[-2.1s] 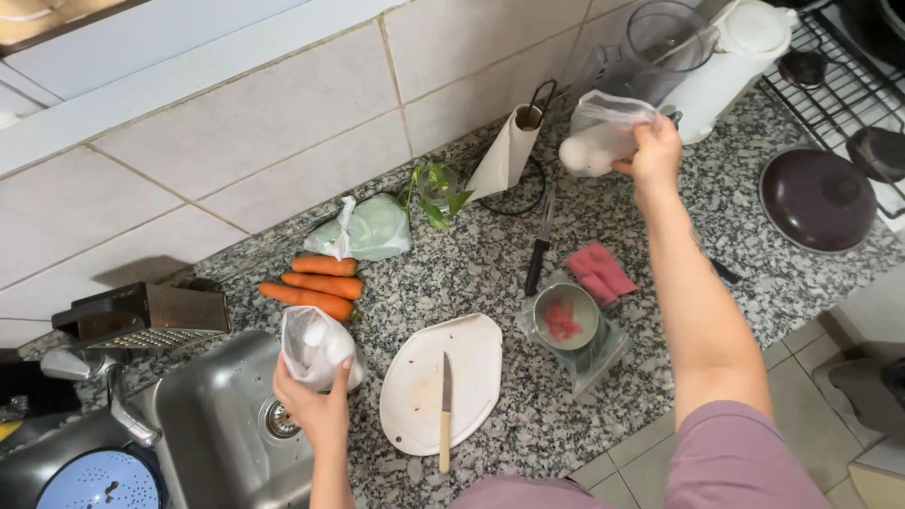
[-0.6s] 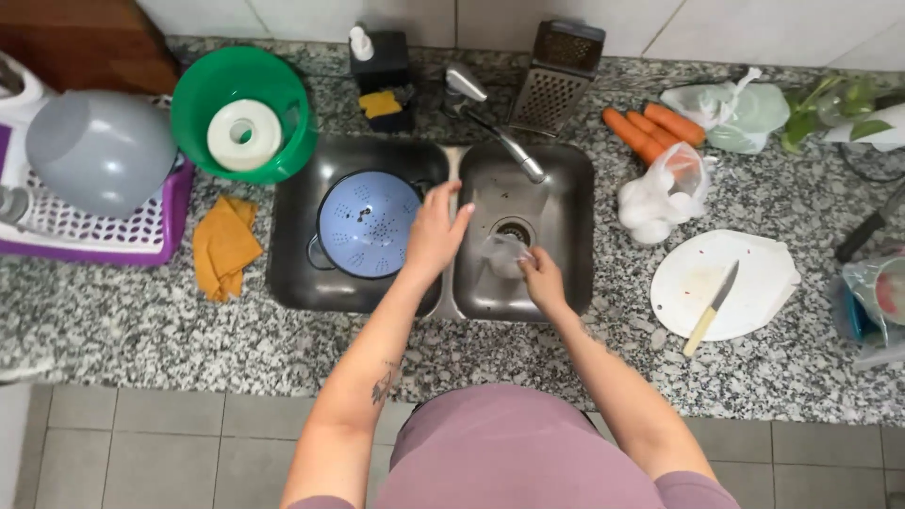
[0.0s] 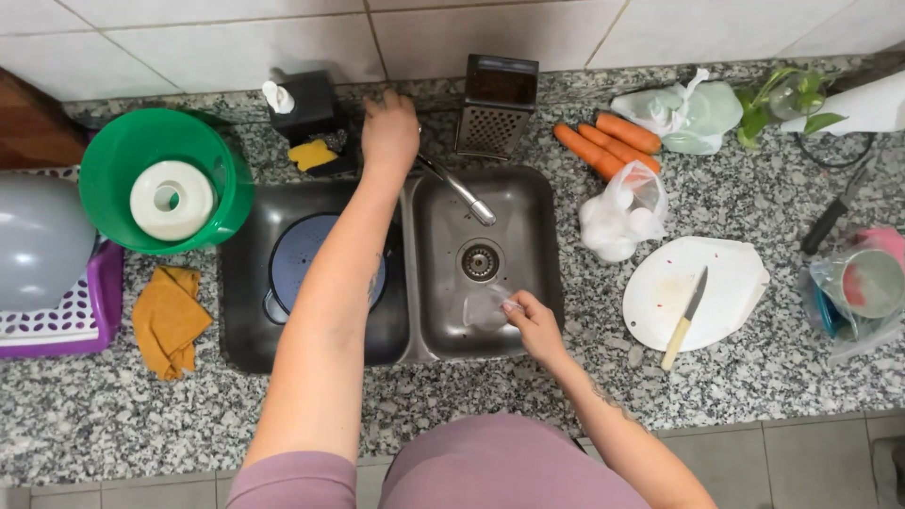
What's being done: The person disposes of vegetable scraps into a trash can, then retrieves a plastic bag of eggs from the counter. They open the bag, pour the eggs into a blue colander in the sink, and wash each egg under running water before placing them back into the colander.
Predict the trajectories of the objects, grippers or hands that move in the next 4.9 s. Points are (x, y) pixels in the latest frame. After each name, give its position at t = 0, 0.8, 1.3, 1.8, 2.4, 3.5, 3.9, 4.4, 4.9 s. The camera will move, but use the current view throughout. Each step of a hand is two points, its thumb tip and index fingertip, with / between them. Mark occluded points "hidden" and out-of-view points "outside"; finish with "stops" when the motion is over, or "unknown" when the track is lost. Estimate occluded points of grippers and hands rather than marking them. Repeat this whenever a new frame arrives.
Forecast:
clear plastic egg bag: (488, 310) (487, 323) (482, 313) (293, 302) (337, 268) (358, 270) (350, 267) (342, 270) (337, 270)
chrome faucet: (445, 177) (403, 209) (403, 209) (345, 202) (355, 187) stops
left hand: (401, 117)/(396, 103) (494, 369)/(477, 301) (455, 324)/(459, 332) (246, 313)/(266, 311) (288, 251)/(315, 251) (326, 250)/(330, 255) (317, 260)/(312, 253) (307, 286)/(306, 263) (318, 306)/(310, 263)
right hand: (506, 305)/(509, 317) (496, 332)/(496, 337) (490, 302)/(487, 290) (327, 283)/(343, 232) (330, 274)/(336, 265) (356, 279)/(354, 275) (342, 281)/(343, 278) (332, 277)/(332, 272) (325, 281)/(324, 273)

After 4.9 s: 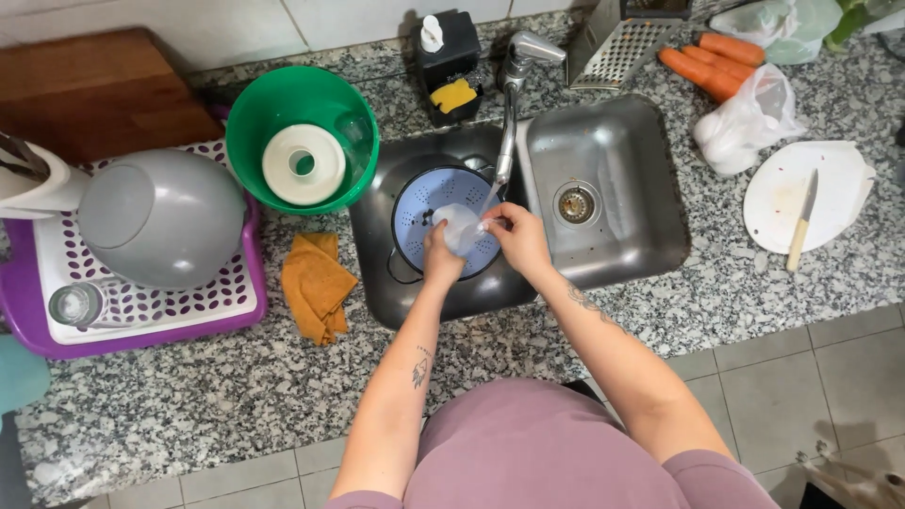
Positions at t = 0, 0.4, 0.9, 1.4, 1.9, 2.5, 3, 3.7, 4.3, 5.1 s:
clear plastic egg bag: (458, 228) (491, 226) (634, 231) stops
white translucent egg bag: (745, 120) (745, 120) (745, 120) (725, 126) (631, 199) (484, 261) (464, 236) (461, 220) (464, 215) (474, 215)
left hand: (462, 259)/(444, 220) (472, 257)/(443, 215) (529, 243)/(516, 227) (672, 202)/(656, 183) (683, 218)/(640, 213) (459, 247)/(464, 245) (448, 231)/(450, 232) (441, 208)/(436, 223) (448, 202)/(435, 201) (467, 203)/(450, 196)
right hand: (486, 225)/(485, 218) (568, 219)/(567, 208) (749, 164)/(794, 154) (747, 123)/(757, 113) (642, 200)/(644, 193) (547, 253)/(530, 242) (480, 229)/(486, 224) (484, 215)/(490, 212) (496, 216)/(495, 213) (499, 233)/(487, 212)

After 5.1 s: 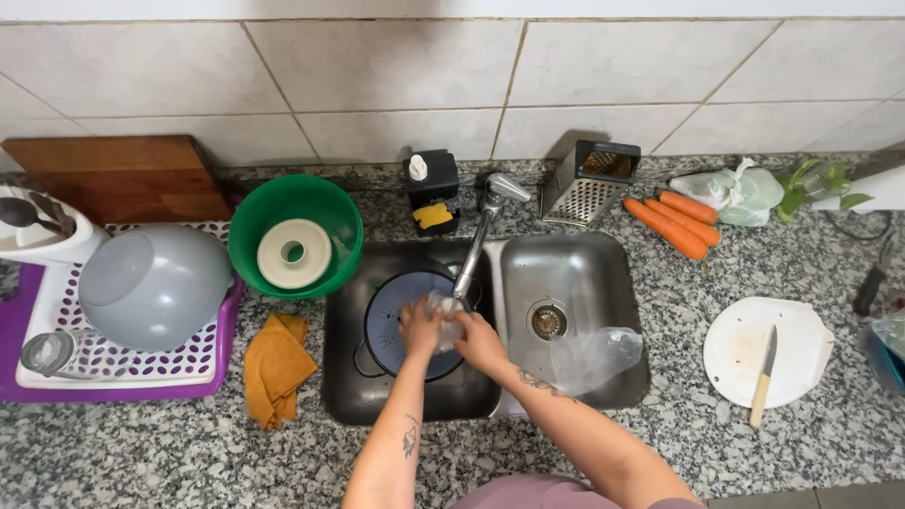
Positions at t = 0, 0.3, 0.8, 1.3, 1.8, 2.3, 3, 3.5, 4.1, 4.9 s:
white translucent egg bag: (444, 320) (443, 321) (443, 321) (441, 322) (446, 328) (447, 336) (455, 333) (456, 341) (463, 355) (569, 331)
left hand: (438, 308)/(425, 298) (438, 315)/(429, 297) (442, 322)/(430, 304) (437, 333)/(422, 315) (453, 349)/(420, 332) (446, 355)/(416, 348) (463, 353)/(442, 348) (460, 364)/(457, 358) (447, 345)/(441, 345) (446, 345)/(441, 323)
right hand: (459, 343)/(452, 321) (464, 339)/(462, 333) (467, 339)/(460, 331) (465, 332)/(463, 334) (470, 338)/(460, 330) (471, 345)/(465, 340) (480, 341)/(469, 323) (478, 352)/(467, 346) (480, 378)/(472, 364) (555, 388)/(572, 330)

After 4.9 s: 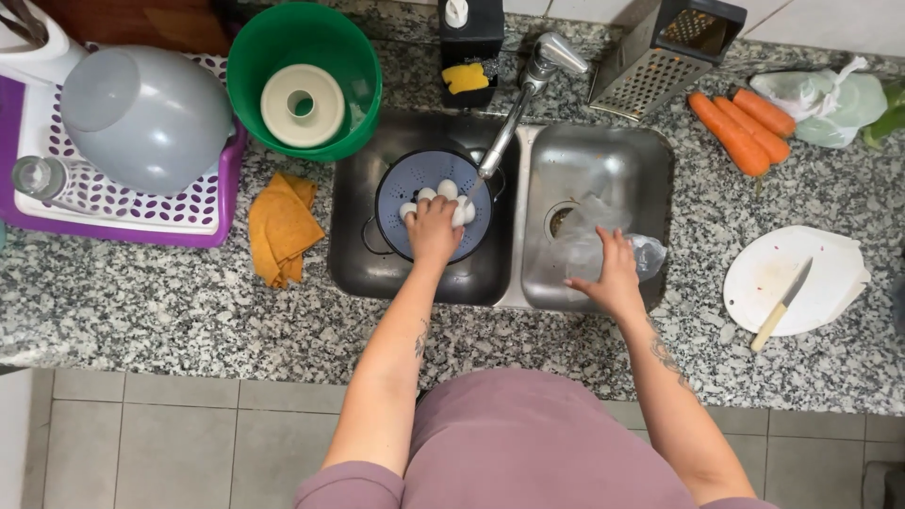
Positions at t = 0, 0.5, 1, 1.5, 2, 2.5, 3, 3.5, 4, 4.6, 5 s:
white egg: (409, 212) (396, 197) (407, 213) (458, 190) (448, 195) (463, 183) (423, 198) (458, 186) (473, 184) (433, 190) (444, 189)
white egg: (467, 211) (462, 202) (450, 195) (483, 206) (487, 199) (494, 210) (459, 181) (494, 196) (506, 208) (465, 187) (468, 186)
left hand: (459, 228)/(456, 204) (397, 196)/(392, 182) (414, 194)/(418, 201) (475, 177)/(468, 185) (437, 171)/(455, 178) (481, 182)/(475, 172) (428, 177)/(430, 172) (478, 196)/(466, 174) (495, 187)/(491, 172) (463, 194)/(455, 169) (482, 205)/(469, 167)
right hand: (566, 283)/(598, 228) (476, 206)/(474, 195) (434, 188)/(447, 185) (491, 179)/(478, 190) (493, 171)/(484, 179) (496, 189)/(489, 187) (434, 189)/(447, 162) (501, 173)/(491, 172) (497, 202)/(503, 186) (471, 175)/(467, 183) (478, 177)/(480, 168)

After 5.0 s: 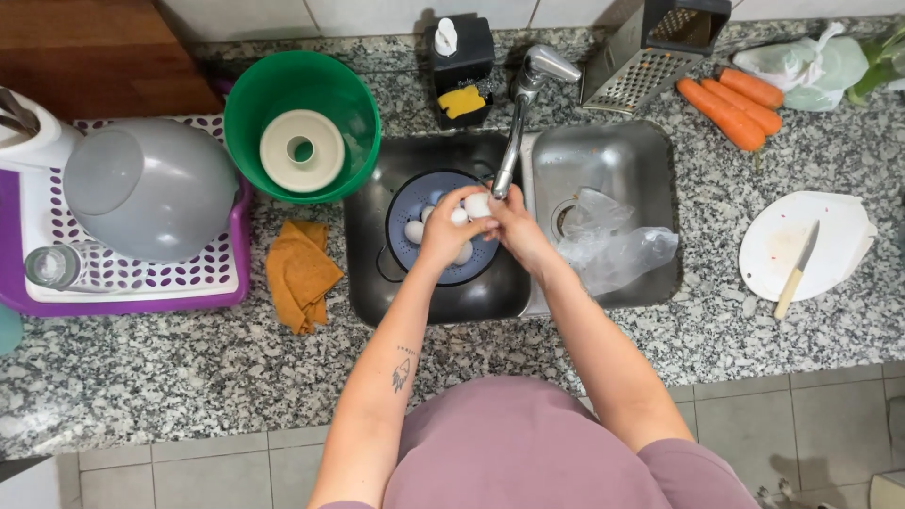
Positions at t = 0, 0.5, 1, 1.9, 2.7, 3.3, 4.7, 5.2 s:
white egg: (460, 216) (404, 258) (431, 254) (448, 221) (444, 217) (446, 216) (467, 245) (475, 240)
white egg: (478, 206) (408, 226) (435, 227) hidden hidden hidden (465, 208) (473, 205)
white egg: hidden (449, 236) (478, 220) (470, 211) (471, 210) (472, 208) (482, 216) (490, 215)
left hand: (498, 225)/(479, 189) (395, 218)/(407, 216) (424, 213)/(439, 215) (474, 226)/(460, 192) (470, 222)/(461, 195) (474, 224)/(461, 193) (490, 201)/(478, 197) (492, 201)/(481, 200)
right hand: (489, 198)/(488, 187) (463, 236)/(459, 218) (480, 210)/(472, 207) (462, 188)/(461, 210) (460, 205)/(460, 206) (462, 207)/(463, 202) (469, 227)/(484, 220) (474, 226)/(486, 210)

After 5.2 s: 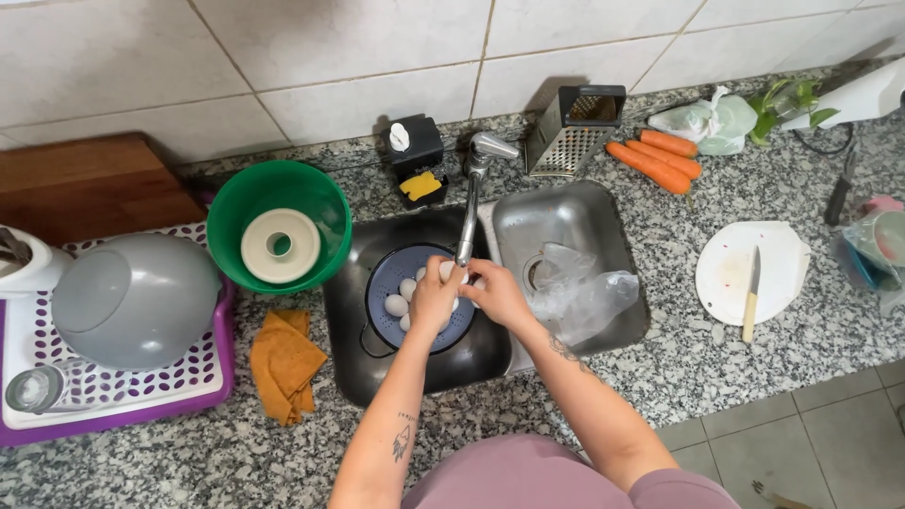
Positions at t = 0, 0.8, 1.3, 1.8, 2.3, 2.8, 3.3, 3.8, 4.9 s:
white egg: (452, 303) (448, 301) (448, 285) (451, 284) (429, 285) (408, 296) (438, 279) (430, 281) (418, 296)
white egg: (447, 270) (441, 270) (478, 257) (479, 261) (445, 274) (416, 277) (462, 272) (457, 274) (429, 277)
white egg: (464, 277) (458, 277) (487, 294) (492, 296) (475, 303) (450, 293) (489, 294) (484, 296) (460, 295)
left hand: (463, 265)/(454, 265) (451, 257)/(450, 259) (451, 261)/(450, 257) (454, 259)/(457, 261) (469, 288)/(450, 257) (434, 282)/(417, 260) (466, 276)/(454, 257) (464, 282)/(447, 264) (448, 285)/(432, 260)
right hand: (451, 289)/(460, 274) (447, 292)/(460, 277) (470, 264)/(478, 248) (480, 260)/(477, 258) (454, 265)/(449, 282) (431, 272)/(438, 279) (471, 264)/(469, 279) (465, 269)/(463, 276) (436, 275)/(441, 284)

